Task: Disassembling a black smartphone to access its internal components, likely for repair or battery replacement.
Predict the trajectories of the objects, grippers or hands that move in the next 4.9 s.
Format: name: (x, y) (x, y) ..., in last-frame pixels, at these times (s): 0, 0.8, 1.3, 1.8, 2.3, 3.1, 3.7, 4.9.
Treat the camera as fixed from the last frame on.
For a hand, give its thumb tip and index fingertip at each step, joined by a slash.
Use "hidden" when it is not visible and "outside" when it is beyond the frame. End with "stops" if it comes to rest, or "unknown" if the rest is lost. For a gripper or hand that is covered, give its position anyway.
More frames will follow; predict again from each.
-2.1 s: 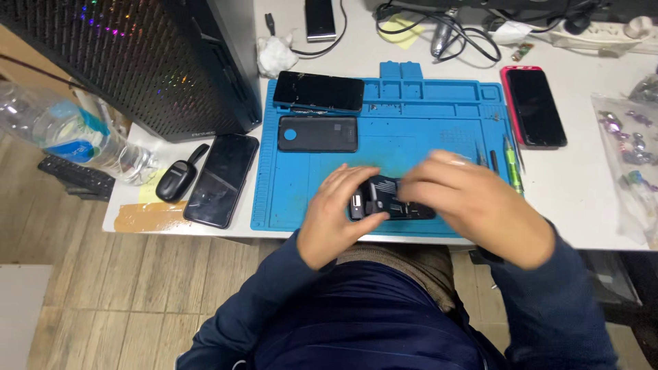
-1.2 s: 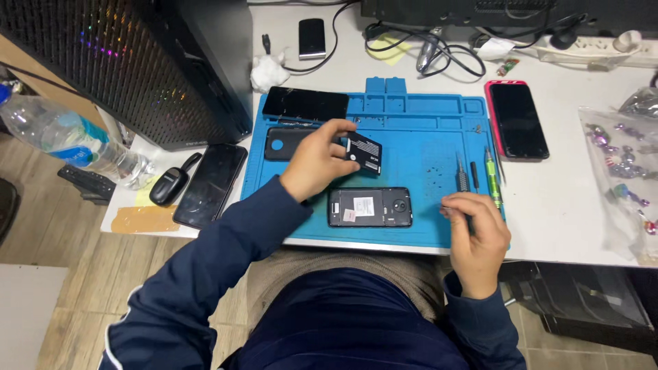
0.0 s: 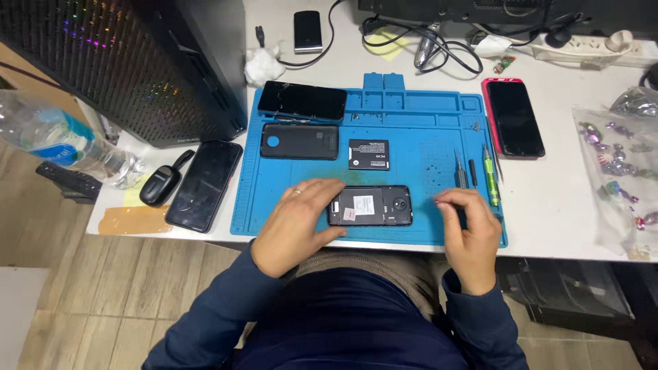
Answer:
small gray pry pick: (437, 200) (419, 204) (438, 210) (457, 217) (476, 223) (481, 230) (480, 236) (483, 232)
left hand: (339, 232)/(342, 186) (338, 227)/(340, 185) (281, 206)/(294, 233) (286, 211)/(295, 236) (281, 221)/(290, 232) stops
right hand: (444, 198)/(439, 200) (427, 204)/(424, 204) (429, 200)/(422, 197) (442, 201)/(434, 194) (487, 223)/(482, 227) (489, 239)/(483, 231) (488, 254)/(479, 240) (489, 244)/(482, 234)

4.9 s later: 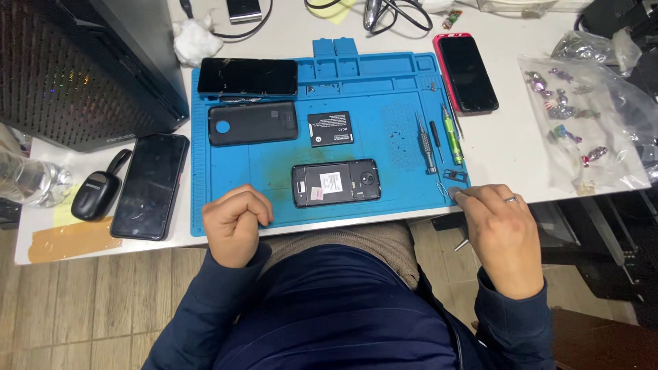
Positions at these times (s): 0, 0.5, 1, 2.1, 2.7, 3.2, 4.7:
gray precision screwdriver: (426, 147) (426, 147) (426, 147) (312, 128) (488, 128) (443, 140) (411, 140)
green precision screwdriver: (451, 136) (451, 136) (451, 136) (451, 136) (451, 136) (451, 136) (294, 138)
left hand: (251, 216)/(264, 225) (252, 216)/(264, 226) (253, 206)/(267, 231) (310, 209)/(296, 190) (310, 204)/(302, 189) (308, 206)/(304, 190) (301, 207)/(266, 147)
right hand: (461, 204)/(453, 195) (460, 203)/(452, 190) (443, 167)/(449, 164) (309, 139)/(316, 94) (479, 131)/(506, 124) (449, 145)/(458, 146) (303, 126)/(303, 104)

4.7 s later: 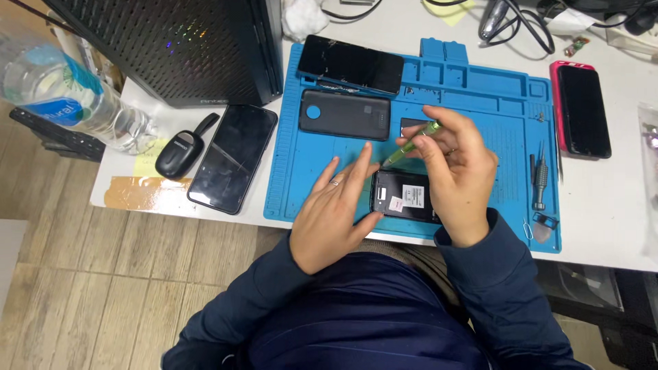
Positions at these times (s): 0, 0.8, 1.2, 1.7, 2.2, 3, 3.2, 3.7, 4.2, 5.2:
right hand: (419, 135)/(425, 111) (418, 136)/(422, 111) (401, 141)/(405, 115) (408, 135)/(405, 107) (412, 136)/(406, 107) (413, 140)/(405, 105) (404, 143)/(406, 103) (409, 138)/(408, 99) (405, 144)/(401, 106) (406, 143)/(407, 100)

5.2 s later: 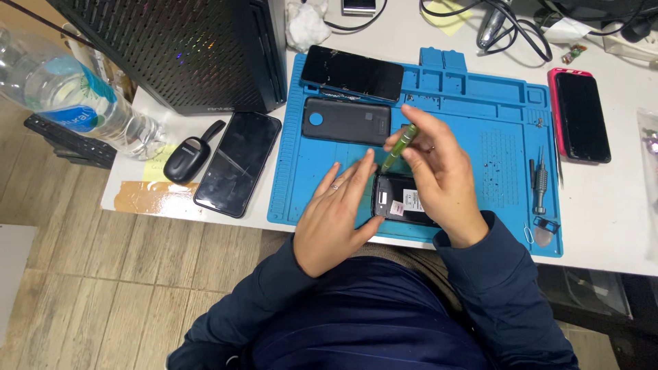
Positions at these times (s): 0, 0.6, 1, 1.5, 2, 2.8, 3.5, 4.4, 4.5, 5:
right hand: (404, 149)/(404, 107) (389, 154)/(400, 108) (392, 154)/(399, 109) (398, 161)/(406, 109) (400, 156)/(415, 107) (402, 155)/(420, 106) (402, 156)/(417, 108) (400, 161)/(406, 112) (388, 167)/(400, 117) (398, 159)/(403, 110)

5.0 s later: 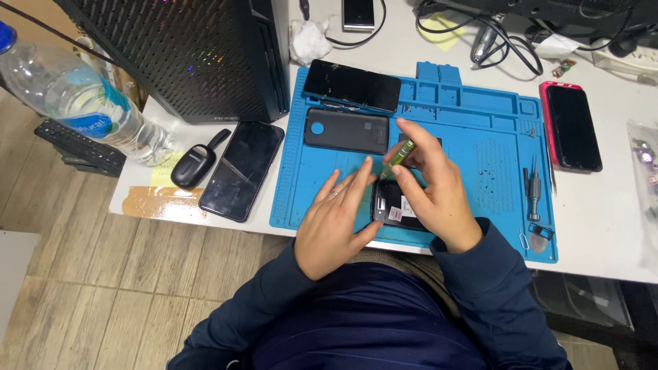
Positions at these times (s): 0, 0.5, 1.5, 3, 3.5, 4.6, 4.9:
green precision screwdriver: (397, 159) (399, 158) (405, 157) (405, 158) (403, 159) (408, 160) (437, 164)
left hand: (378, 225)/(369, 157) (378, 225)/(369, 158) (377, 225)/(369, 157) (378, 225)/(368, 156) (377, 226)/(369, 156) (376, 225)/(369, 156) (371, 205)/(375, 156)
right hand: (395, 166)/(399, 120) (394, 166)/(408, 116) (396, 166)/(414, 121) (403, 166)/(417, 118) (403, 168)/(414, 122) (396, 165)/(416, 121) (417, 171)/(458, 125)

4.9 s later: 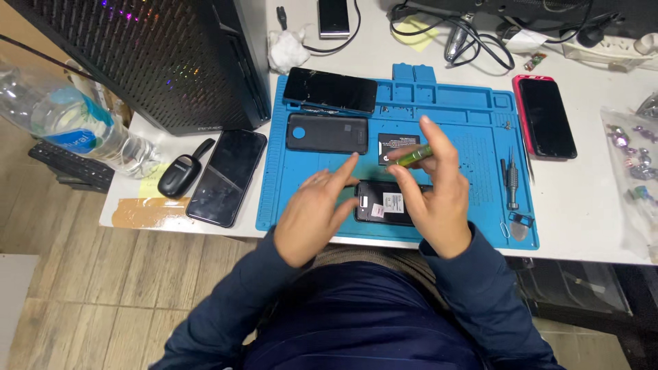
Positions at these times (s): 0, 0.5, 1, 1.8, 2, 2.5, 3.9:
green precision screwdriver: (410, 158) (433, 185) (439, 187) (436, 187) (435, 184) (424, 177) (398, 161)
left hand: (355, 203)/(355, 155) (359, 177)/(356, 178) (363, 176)/(359, 179) (325, 160)/(323, 165) (325, 159)/(322, 166) (348, 193)/(347, 176) (368, 224)/(366, 162)
right hand: (393, 166)/(426, 119) (414, 191)/(456, 153) (418, 192)/(463, 156) (417, 192)/(464, 155) (417, 189)/(463, 150) (413, 182)/(452, 141) (393, 167)/(424, 121)

